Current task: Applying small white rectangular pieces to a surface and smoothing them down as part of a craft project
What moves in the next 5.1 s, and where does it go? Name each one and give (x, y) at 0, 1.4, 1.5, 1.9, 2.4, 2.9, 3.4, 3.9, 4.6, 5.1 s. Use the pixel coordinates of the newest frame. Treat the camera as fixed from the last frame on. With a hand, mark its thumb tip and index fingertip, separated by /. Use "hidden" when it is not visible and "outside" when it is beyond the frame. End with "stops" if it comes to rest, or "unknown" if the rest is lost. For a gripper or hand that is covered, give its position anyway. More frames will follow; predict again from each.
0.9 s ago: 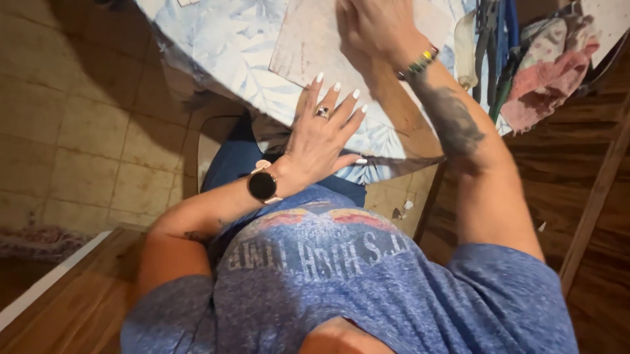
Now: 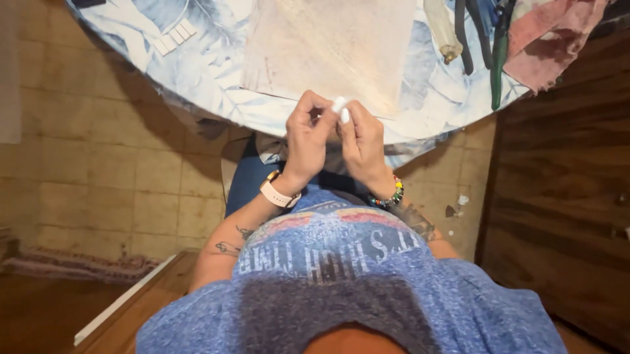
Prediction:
left hand: (338, 105)/(333, 105) (336, 102)/(338, 113) (336, 97)/(340, 107) (346, 119)/(353, 85) (338, 124)/(344, 103) (338, 122)/(345, 103) (347, 122)/(342, 96) (349, 120)/(343, 94) (346, 126)/(346, 97) (346, 147)/(336, 103)
right hand: (346, 111)/(338, 122) (353, 106)/(337, 129) (345, 109)/(334, 132) (347, 115)/(336, 113) (349, 117)/(338, 114) (362, 105)/(348, 116) (356, 102)/(350, 114) (357, 102)/(351, 117) (353, 102)/(349, 120) (369, 110)/(379, 112)

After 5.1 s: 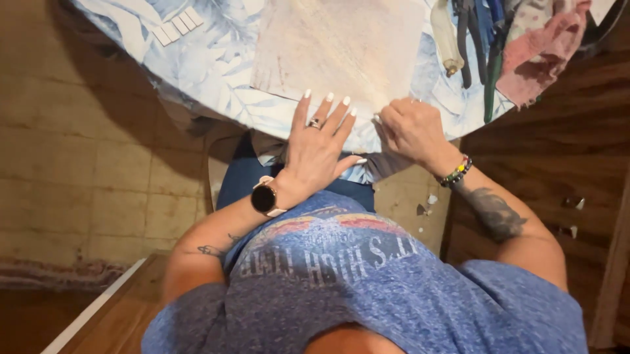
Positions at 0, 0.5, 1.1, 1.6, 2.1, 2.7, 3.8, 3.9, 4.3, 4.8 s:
small white rectangular piece: hidden hidden (367, 96) (367, 82) (373, 81) hidden hidden hidden (364, 93) (355, 95)
left hand: (362, 156)/(355, 112) (354, 154)/(352, 108) (364, 131)/(370, 75) (357, 105)/(377, 59) (364, 92)/(385, 60) (347, 147)/(348, 98) (344, 155)/(340, 101) (344, 155)/(340, 99) (361, 127)/(360, 66) (349, 118)/(365, 75)
right hand: (382, 119)/(392, 121) (301, 12)/(314, 20) (375, 103)/(369, 117) (365, 96)/(366, 100) (377, 87)/(367, 102) (379, 111)/(386, 112) (301, 14)/(318, 24) (340, 59)/(354, 65) (373, 97)/(368, 107) (363, 98)/(354, 116)

